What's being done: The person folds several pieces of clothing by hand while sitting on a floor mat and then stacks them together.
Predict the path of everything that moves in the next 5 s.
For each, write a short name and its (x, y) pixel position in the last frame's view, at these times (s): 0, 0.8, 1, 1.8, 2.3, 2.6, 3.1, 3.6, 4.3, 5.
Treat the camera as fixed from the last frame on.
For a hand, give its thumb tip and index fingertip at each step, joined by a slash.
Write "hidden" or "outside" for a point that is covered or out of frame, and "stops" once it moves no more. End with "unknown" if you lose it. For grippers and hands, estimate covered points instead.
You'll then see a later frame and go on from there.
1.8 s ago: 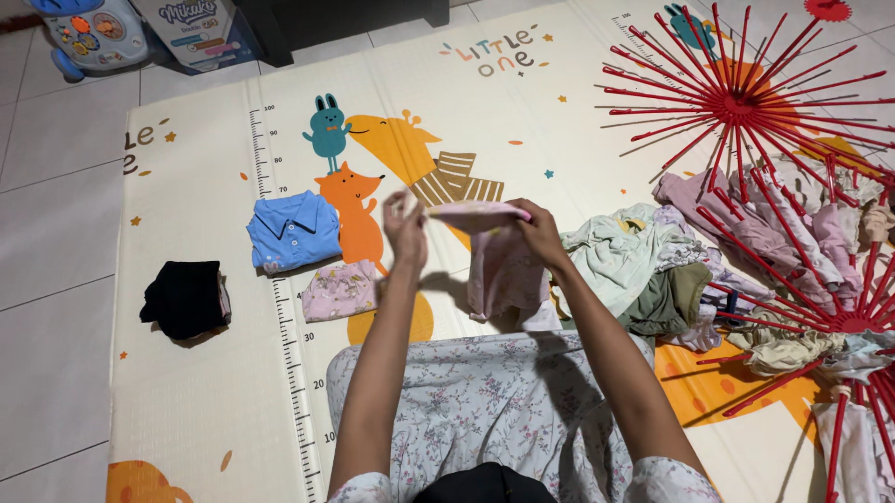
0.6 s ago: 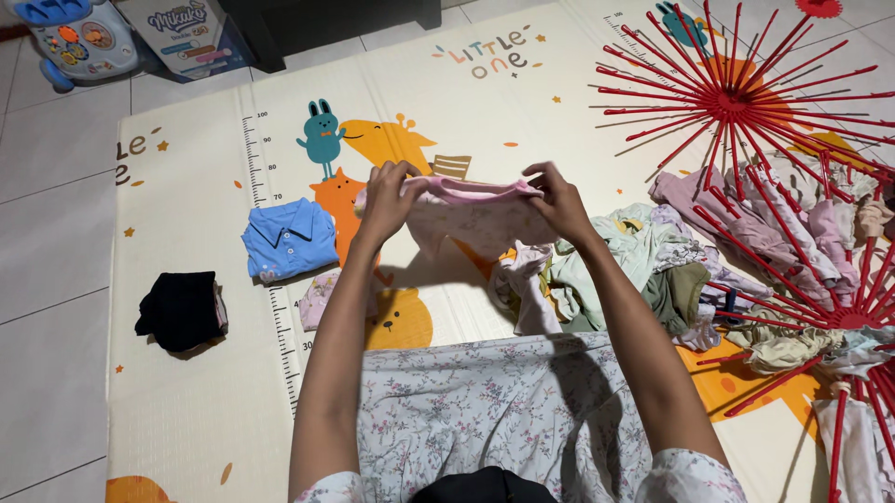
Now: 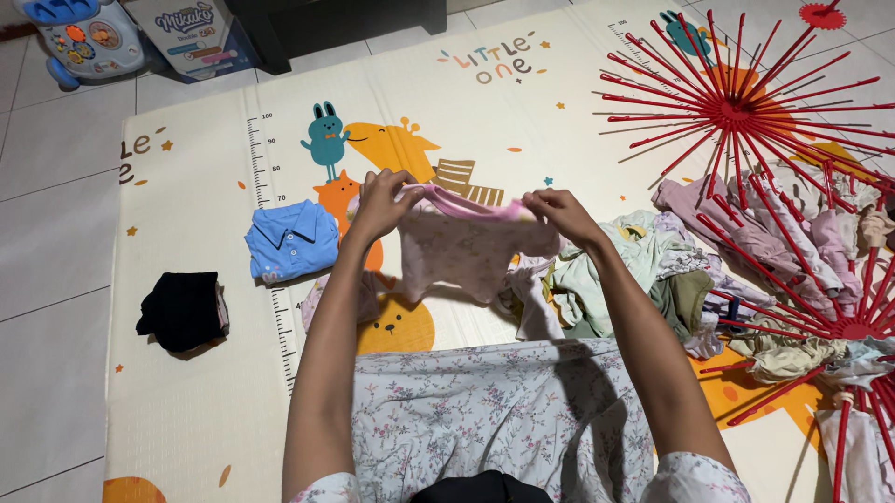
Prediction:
pink printed baby shirt: (461, 240) (466, 233) (473, 243) (464, 223) (455, 238) (483, 214) (493, 218) (479, 227) (468, 230) (451, 180)
left hand: (423, 193)/(414, 190) (427, 186)/(409, 187) (426, 205)/(416, 188) (420, 178)/(409, 178) (398, 205)/(392, 196) (415, 154)/(414, 152) (420, 190)/(420, 181) (429, 255)/(413, 260) (414, 242)/(399, 238) (394, 152)/(387, 135)
right hand: (524, 199)/(526, 217) (521, 196)/(535, 209) (522, 222)/(535, 187) (512, 205)/(528, 198) (533, 208)/(526, 196) (558, 189)/(553, 176) (465, 253)/(469, 230) (499, 262)/(500, 254) (521, 264)/(525, 259) (523, 154)/(527, 154)

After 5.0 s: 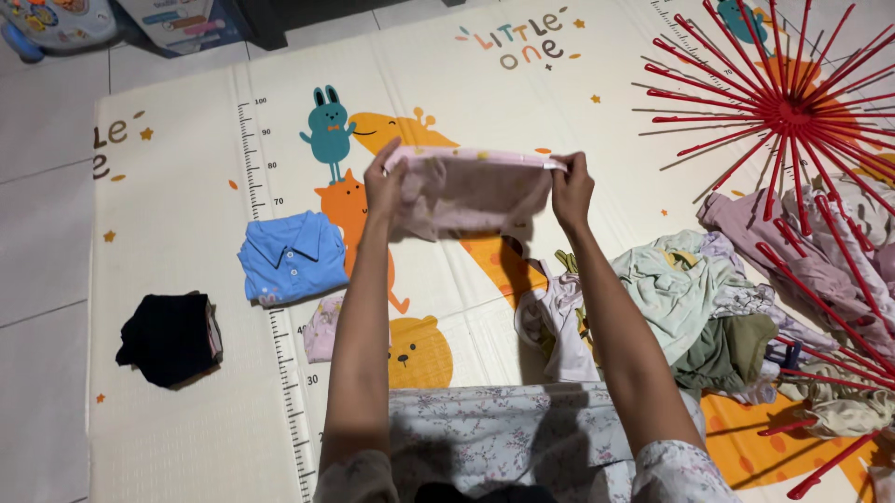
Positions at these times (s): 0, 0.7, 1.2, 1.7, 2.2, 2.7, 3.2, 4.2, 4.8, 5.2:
pink printed baby shirt: (471, 191) (477, 245) (476, 250) (472, 244) (479, 249) (479, 247) (488, 246) (477, 244) (476, 244) (475, 252)
left hand: (406, 159)/(397, 138) (418, 298)/(415, 286) (412, 319)/(427, 309) (421, 290)/(414, 295) (413, 261)/(413, 253) (415, 259)/(417, 253) (426, 271)/(418, 273) (433, 275)/(425, 256) (425, 211)/(412, 209) (426, 214)/(416, 208)
right hand: (557, 163)/(560, 163) (542, 284)/(539, 274) (548, 289)/(543, 282) (546, 270)/(545, 264) (542, 265)/(550, 263) (548, 269)/(555, 267) (514, 275)/(522, 269) (448, 260)/(453, 257) (525, 214)/(526, 204) (528, 219)/(529, 214)

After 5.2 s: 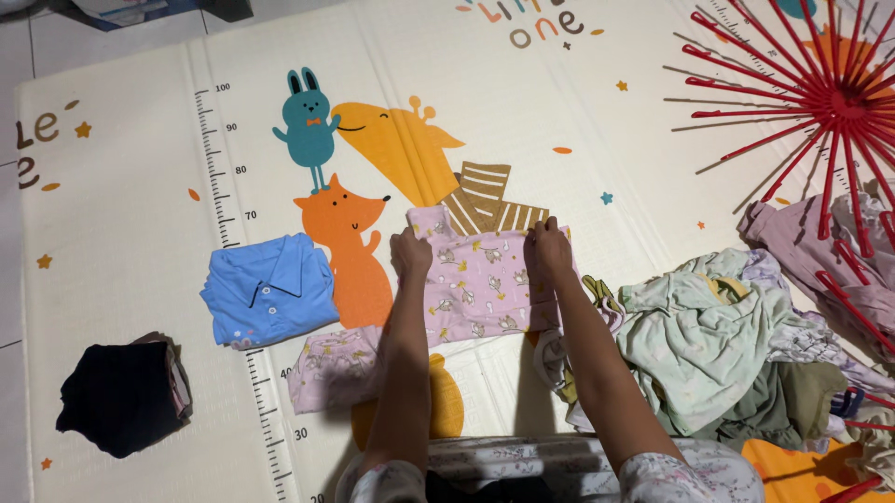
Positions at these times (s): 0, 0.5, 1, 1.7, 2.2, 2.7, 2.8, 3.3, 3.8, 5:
pink printed baby shirt: (481, 282) (488, 297) (488, 299) (478, 299) (501, 292) (501, 292) (501, 292) (501, 292) (501, 292) (509, 289)
pink printed baby shorts: (337, 367) (337, 367) (337, 367) (337, 367) (351, 358) (357, 347) (362, 329) (452, 293) (445, 298) (437, 295)
left hand: (423, 239)/(412, 232) (411, 289)/(425, 287) (411, 304)/(418, 275) (447, 305)/(414, 268) (342, 340)/(325, 319) (348, 352)/(326, 351) (352, 341)/(340, 329) (437, 287)/(427, 305) (430, 297)/(416, 300) (483, 292)/(467, 280)
right hand: (538, 239)/(539, 232) (556, 273)/(557, 255) (556, 281)/(556, 264) (495, 278)/(514, 255) (377, 343)/(397, 333) (375, 338)/(390, 326) (386, 318)/(398, 304) (461, 298)/(472, 270) (463, 300)/(471, 271) (561, 266)/(583, 273)

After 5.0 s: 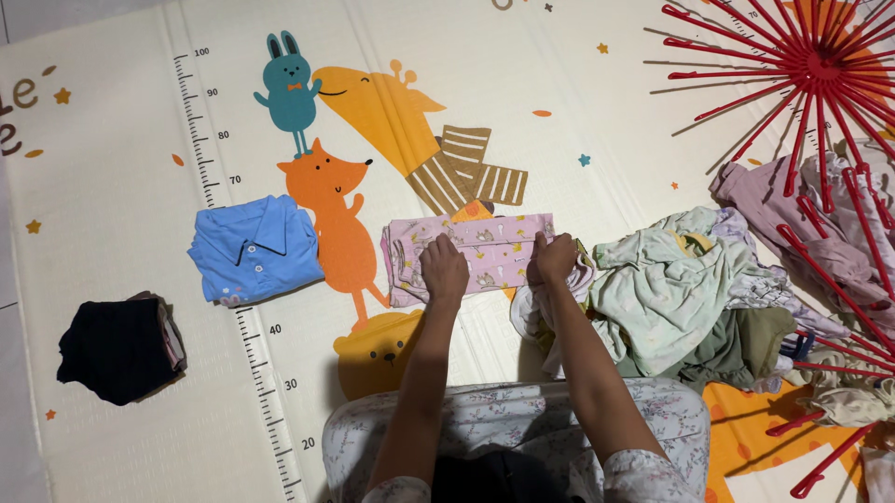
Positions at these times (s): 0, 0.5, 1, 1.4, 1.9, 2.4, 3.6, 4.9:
pink printed baby shirt: (487, 253) (487, 253) (489, 255) (470, 257) (417, 262) (424, 266) (396, 266) (242, 257)
left hand: (462, 256)/(447, 246) (456, 255)/(448, 236) (491, 272)/(483, 241) (453, 238)/(456, 231) (407, 247)/(395, 239) (435, 264)/(414, 237) (326, 254)/(369, 227) (227, 242)/(214, 238)
right hand: (537, 232)/(559, 239) (539, 231)/(557, 237) (538, 231)/(546, 245) (482, 211)/(503, 204) (427, 251)/(435, 238) (437, 262)/(449, 232) (393, 282)/(401, 265) (306, 225)/(306, 214)

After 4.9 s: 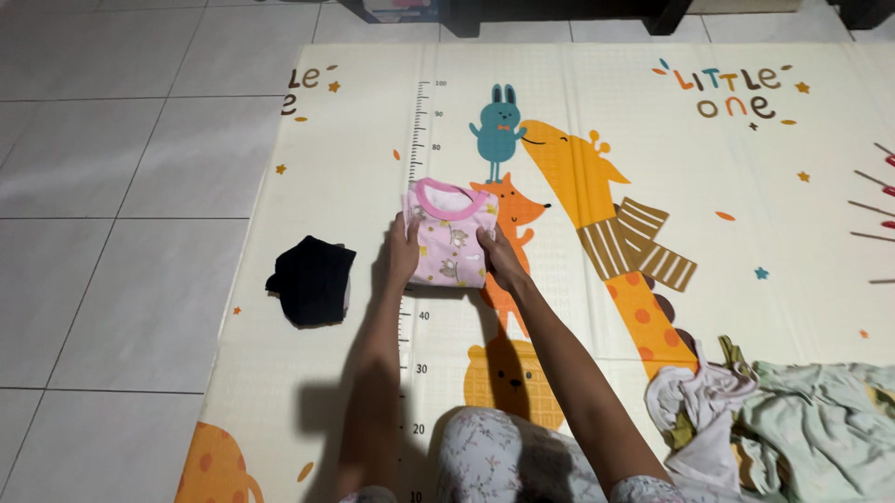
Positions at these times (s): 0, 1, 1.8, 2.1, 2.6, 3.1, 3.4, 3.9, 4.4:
pink printed baby shirt: (450, 235) (444, 226) (449, 257) stops
pale pinkish-white camisole: (703, 416) (703, 416) (703, 416) (703, 416) (699, 396) (702, 388) (671, 387) (678, 397) (700, 397)
left hand: (416, 219)/(403, 212) (453, 249)/(440, 216) (542, 301)/(533, 291) (644, 344)/(645, 322) (659, 380)/(653, 368) (694, 343)/(668, 348) (661, 325)/(641, 340) (650, 347)/(646, 340) (629, 339)/(635, 335)
right hand: (478, 229)/(476, 220) (455, 248)/(464, 217) (613, 317)/(626, 295) (674, 349)/(696, 321) (686, 405)/(700, 391) (710, 341)/(706, 339) (663, 367)/(666, 359) (699, 332)/(689, 332) (738, 329)/(722, 330)

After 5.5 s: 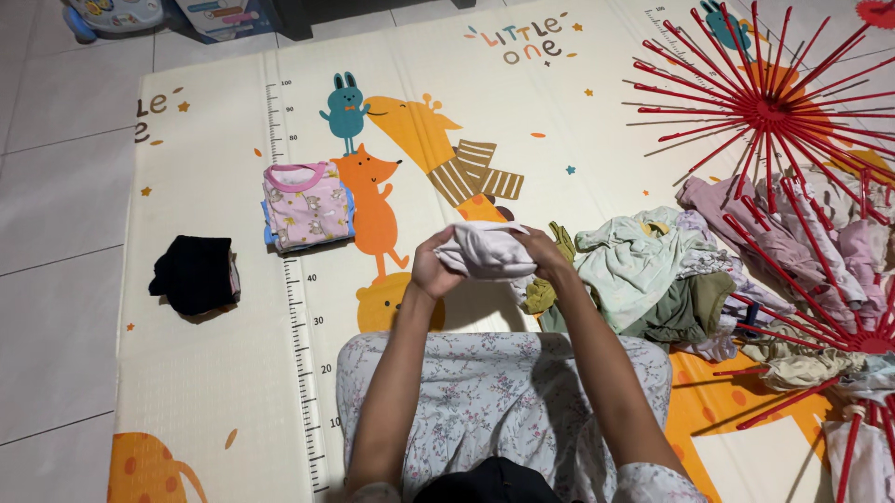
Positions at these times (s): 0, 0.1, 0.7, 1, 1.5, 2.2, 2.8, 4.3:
pale pinkish-white camisole: (485, 250) (486, 247) (460, 250) (463, 240) (472, 225) (490, 216) (483, 245) (480, 249)
left hand: (449, 224)/(474, 224) (445, 220)/(487, 221) (443, 292)/(432, 256) (457, 273)/(454, 249) (498, 264)/(491, 248) (474, 228)/(465, 219) (453, 208)/(425, 223) (466, 262)/(450, 234)
right hand: (514, 237)/(504, 232) (508, 241)/(500, 235) (507, 282)/(516, 272) (493, 235)/(509, 235) (494, 205)/(492, 202) (558, 181)/(556, 181) (551, 192)/(548, 190) (496, 256)/(511, 231)

